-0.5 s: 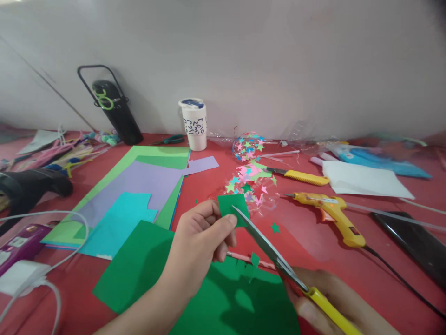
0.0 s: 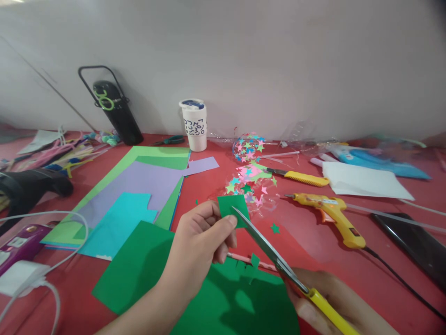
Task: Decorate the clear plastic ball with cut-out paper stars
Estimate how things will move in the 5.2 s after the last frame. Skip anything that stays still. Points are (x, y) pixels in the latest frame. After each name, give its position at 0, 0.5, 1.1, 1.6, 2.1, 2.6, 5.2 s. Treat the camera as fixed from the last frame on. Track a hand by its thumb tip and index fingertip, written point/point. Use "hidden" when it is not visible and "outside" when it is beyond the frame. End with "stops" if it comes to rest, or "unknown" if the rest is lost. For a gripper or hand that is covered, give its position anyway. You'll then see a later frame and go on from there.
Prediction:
small green paper piece: (233, 209) (233, 211) (248, 225) (248, 225) (251, 226) (251, 228) (240, 220)
left hand: (235, 215)/(231, 229) (230, 208)/(223, 214) (243, 220)/(233, 228) (243, 221)/(232, 229) (249, 224)/(243, 231) (248, 227)/(240, 233) (240, 214)/(237, 221)

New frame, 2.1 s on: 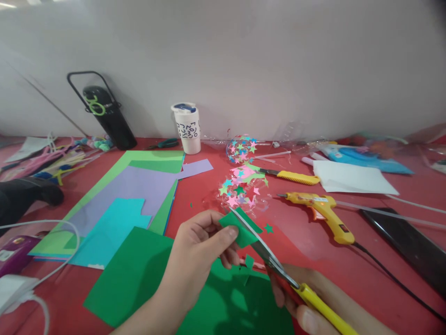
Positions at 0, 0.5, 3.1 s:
small green paper piece: (241, 228) (242, 230) (231, 223)
left hand: (239, 226)/(233, 233) (238, 229)/(231, 236) (231, 217)/(227, 224)
right hand: (295, 309)/(285, 312) (303, 310)/(299, 318) unknown

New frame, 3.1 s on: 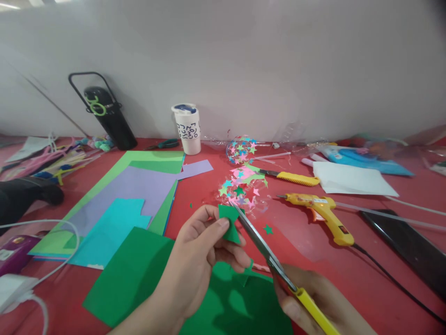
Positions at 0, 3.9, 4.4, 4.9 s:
small green paper piece: (230, 223) (233, 220) (234, 219) (241, 227)
left hand: (230, 218)/(227, 224) (230, 222)/(225, 231) (226, 218)/(223, 224) (236, 229)/(230, 239)

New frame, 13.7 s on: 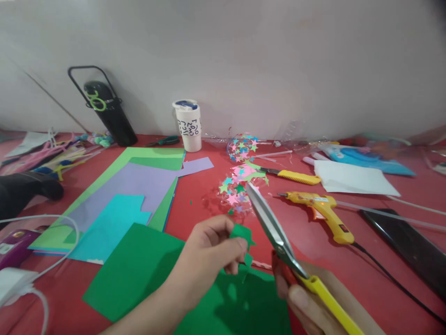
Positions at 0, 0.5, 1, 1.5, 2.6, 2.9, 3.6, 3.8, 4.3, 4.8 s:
yellow-handled scissors: (297, 268) (311, 264) (318, 253) (304, 258) (287, 281) (286, 280) (286, 280) (286, 280) (286, 280) (284, 277)
small green paper piece: (242, 235) (272, 270) (277, 268) (258, 234) (237, 214) (237, 214) (237, 214) (237, 214) (236, 214) (231, 214)
left hand: (247, 243)/(236, 249) (270, 270)/(260, 275) (282, 287)/(266, 284) (257, 241)/(249, 247) (233, 220)/(228, 229) (232, 220)/(227, 229) (232, 222)/(227, 231) (232, 221)/(227, 231) (232, 219)/(227, 230) (230, 219)/(229, 226)
right hand: (278, 280)/(285, 299) (274, 279)/(289, 292) (279, 263)/(286, 280) (292, 277)/(290, 294) (290, 318)/(279, 316) (285, 314)/(287, 318) (284, 312)/(290, 315) (287, 313)/(287, 317) (283, 313)/(294, 322) (289, 317)/(293, 314)

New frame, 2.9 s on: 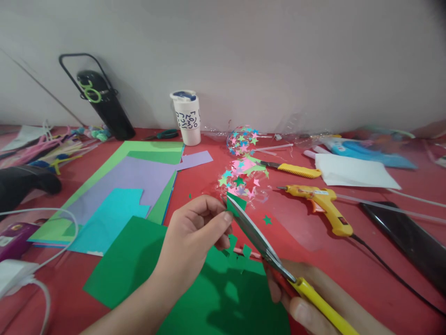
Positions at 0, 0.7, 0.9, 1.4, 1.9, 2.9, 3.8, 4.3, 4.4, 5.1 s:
yellow-handled scissors: (284, 271) (284, 271) (284, 271) (284, 270) (283, 267) (282, 270) (284, 268) (285, 267) (295, 260) (317, 240)
small green paper piece: (236, 206) (236, 206) (235, 206) (234, 205) (230, 206) (229, 209) (229, 208) (224, 212) (244, 235) (277, 258)
left hand: (231, 212)/(226, 221) (231, 214)/(226, 222) (231, 213)/(226, 222) (230, 211)/(226, 222) (229, 210)/(227, 218) (230, 210)/(226, 217) (230, 211)/(225, 215) (228, 214)/(222, 215) (247, 235)/(238, 237) (277, 259)/(267, 261)
right hand: (283, 303)/(285, 307) (282, 301)/(288, 304) (285, 302)/(285, 306) (281, 302)/(291, 310) (287, 306)/(290, 303) (276, 293)/(272, 303) unknown

